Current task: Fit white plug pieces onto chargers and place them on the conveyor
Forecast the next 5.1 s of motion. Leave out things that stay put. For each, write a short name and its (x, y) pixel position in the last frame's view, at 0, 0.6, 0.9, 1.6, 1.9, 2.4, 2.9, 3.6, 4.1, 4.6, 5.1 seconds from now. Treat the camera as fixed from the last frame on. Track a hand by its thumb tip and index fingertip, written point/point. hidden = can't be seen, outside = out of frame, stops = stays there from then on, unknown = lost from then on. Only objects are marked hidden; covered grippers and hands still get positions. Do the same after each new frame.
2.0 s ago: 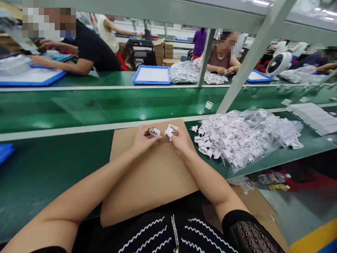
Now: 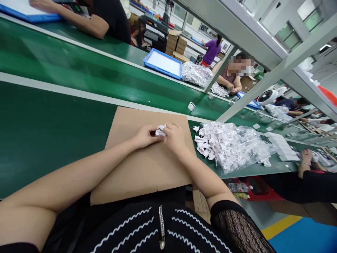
white charger body: (159, 133) (161, 134) (161, 133) (160, 134) (160, 133) (159, 134) (157, 137) (160, 129) (151, 133) (156, 138) (156, 138)
white two-pin plug piece: (161, 130) (163, 131) (163, 130) (161, 130) (160, 130) (160, 129) (158, 134) (159, 127) (151, 130) (157, 135) (156, 135)
left hand: (165, 138)/(162, 136) (163, 136)/(164, 135) (163, 136)/(166, 132) (161, 138)/(162, 131) (160, 137)/(162, 131) (161, 135)/(159, 127) (159, 139)/(159, 134) (160, 134)/(161, 129) (154, 138)/(153, 135) (158, 141)/(157, 137) (158, 142)/(156, 134)
right hand: (166, 133)/(160, 133) (164, 133)/(160, 128) (168, 135)/(164, 132) (162, 134)/(162, 131) (168, 128)/(167, 124) (163, 134)/(163, 130) (166, 140)/(162, 135) (165, 133)/(166, 125) (171, 127)/(172, 122) (157, 137)/(154, 134) (154, 138)/(156, 134)

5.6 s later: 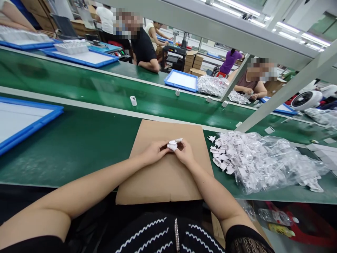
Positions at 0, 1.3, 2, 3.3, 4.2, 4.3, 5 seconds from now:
white charger body: (172, 146) (175, 138) (177, 142) (123, 99) stops
white charger body: (134, 101) (125, 92) (161, 140) (161, 140) (173, 144) stops
white two-pin plug piece: (172, 143) (177, 134) (181, 138) (121, 94) stops
white two-pin plug piece: hidden hidden (183, 137) (193, 134) (176, 141) stops
left hand: (171, 149)/(175, 146) (141, 96)/(138, 100) (169, 147)/(171, 137) (159, 139)/(161, 127) (179, 148)/(175, 148) stops
right hand: (169, 146)/(173, 144) (173, 147)/(174, 144) (178, 139)/(179, 137) (192, 135)/(191, 130) (181, 147)/(176, 145) (181, 146)/(177, 146) (178, 146)/(175, 143)

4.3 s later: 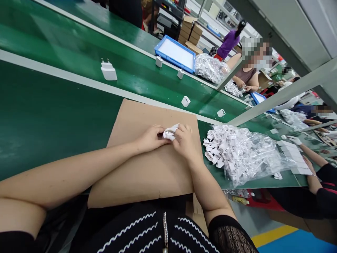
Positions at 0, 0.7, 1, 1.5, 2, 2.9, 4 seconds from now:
white charger body: (167, 136) (168, 136) (169, 131) (143, 85) (133, 84) stops
white charger body: (186, 101) (186, 101) (186, 101) (186, 101) (162, 93) (168, 135) (166, 135)
white two-pin plug piece: (169, 132) (170, 133) (170, 128) (142, 80) (132, 77) stops
white two-pin plug piece: hidden hidden hidden hidden hidden (188, 130) (170, 132)
left hand: (172, 140)/(167, 139) (171, 140)/(169, 138) (172, 134)/(170, 130) (148, 91)/(142, 88) (159, 95)/(159, 88) (171, 140)/(173, 126) (170, 140)/(168, 136)
right hand: (175, 138)/(170, 137) (171, 137)/(167, 133) (179, 132)/(184, 120) (207, 138)/(205, 135) (206, 136)/(205, 130) (190, 133)/(187, 130) (174, 136)/(169, 130)

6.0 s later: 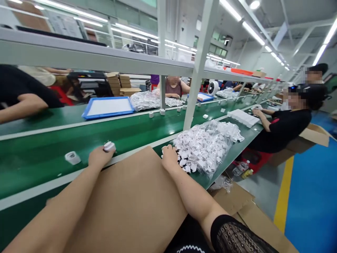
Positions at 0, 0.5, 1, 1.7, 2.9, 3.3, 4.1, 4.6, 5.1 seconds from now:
white charger body: (109, 148) outside stops
white charger body: (73, 158) (63, 162) (81, 170) (124, 189) (119, 190) (118, 188) (117, 189) (126, 192) (128, 189)
white two-pin plug piece: (108, 145) (88, 149) stops
white two-pin plug piece: hidden (149, 163) (140, 170) (125, 176) (104, 195) (105, 191) (108, 189) (121, 193) (122, 190)
left hand: (117, 148)/(109, 149) (75, 166)/(57, 150) (97, 165)/(86, 167) (135, 188)/(131, 184) (135, 186)/(134, 181) (136, 185)/(133, 182) (135, 185)/(132, 184) (137, 187)/(134, 182) (136, 187)/(136, 179)
right hand: (165, 156)/(163, 150) (144, 172)/(143, 165) (145, 171)/(142, 164) (138, 170)/(137, 167) (139, 177)/(130, 178) (142, 177)/(135, 181) (141, 177)/(135, 182) (139, 182)/(128, 174) (173, 159)/(170, 158)

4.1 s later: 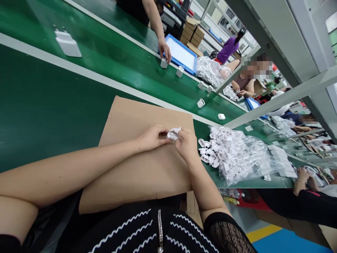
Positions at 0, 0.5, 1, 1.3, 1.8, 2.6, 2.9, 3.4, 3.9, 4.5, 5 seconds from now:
white charger body: (171, 136) (208, 175) (212, 182) (194, 139) (157, 82) (91, 38) stops
white charger body: (201, 103) (201, 103) (201, 103) (201, 103) (201, 103) (194, 110) (193, 149) (172, 144) (175, 146) (162, 84) (152, 84)
white charger body: (222, 117) (222, 117) (222, 117) (222, 117) (222, 117) (222, 117) (222, 117) (222, 117) (222, 117) (222, 117) (204, 125)
white two-pin plug piece: (173, 133) (209, 170) (214, 176) (195, 134) (156, 78) (82, 30) stops
white two-pin plug piece: hidden hidden hidden hidden (200, 145) (223, 142) (211, 144) (174, 140) (175, 143) (164, 79) (153, 77)
white two-pin plug piece: hidden hidden (200, 142) (185, 130) stops
left hand: (173, 141)/(169, 138) (173, 144)/(170, 138) (173, 143)/(173, 136) (167, 128)/(164, 122) (150, 86)/(145, 81) (174, 109)/(173, 106) (170, 143)/(169, 139) (171, 144)/(167, 140) (172, 144)/(168, 141) (158, 89)/(145, 77) (178, 92)/(176, 87)
right hand: (179, 139)/(173, 138) (178, 142)/(175, 129) (207, 146)/(204, 142) (191, 135)/(189, 132) (177, 141)/(182, 140) (184, 133)/(186, 127) (183, 132)/(181, 129) (175, 141)/(169, 140) (173, 140)/(168, 134) (189, 135)/(186, 126) (187, 134)/(184, 127)

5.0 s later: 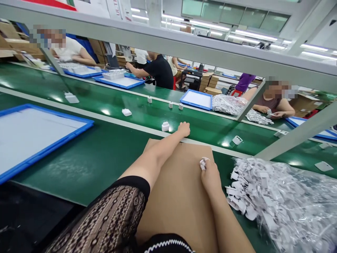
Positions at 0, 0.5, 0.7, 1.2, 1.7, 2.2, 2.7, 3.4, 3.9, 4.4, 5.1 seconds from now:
white charger body: (215, 160) (189, 170) (181, 177) (173, 173) (174, 175) (182, 169) (170, 129) stops
white charger body: (237, 140) (237, 140) (237, 140) (237, 140) (237, 140) (237, 140) (237, 140) (203, 132) (202, 157) (185, 174) (182, 173)
white two-pin plug piece: (203, 164) (199, 164) (194, 166) (180, 168) (180, 169) (183, 163) (171, 126) (167, 125) stops
white two-pin plug piece: hidden hidden hidden hidden hidden hidden (234, 192) (186, 173) (198, 165) (196, 171) (188, 169)
left hand: (194, 128)/(192, 124) (191, 169)/(185, 162) (188, 178)/(183, 163) (185, 174)/(182, 171) (184, 175)/(182, 171) (185, 166)/(183, 160) (174, 131)/(171, 128) (198, 134)/(187, 127) (195, 153)/(196, 149) (189, 178)/(189, 173) (188, 179)/(185, 175)
right hand: (205, 167)/(201, 160) (198, 165)/(199, 158) (193, 165)/(194, 160) (189, 173)/(180, 167) (189, 172)/(183, 168) (212, 183)/(210, 169) (242, 197)/(235, 191) (185, 177)/(185, 165) (196, 165)/(196, 157) (195, 169)/(193, 163) (193, 173)/(188, 173)

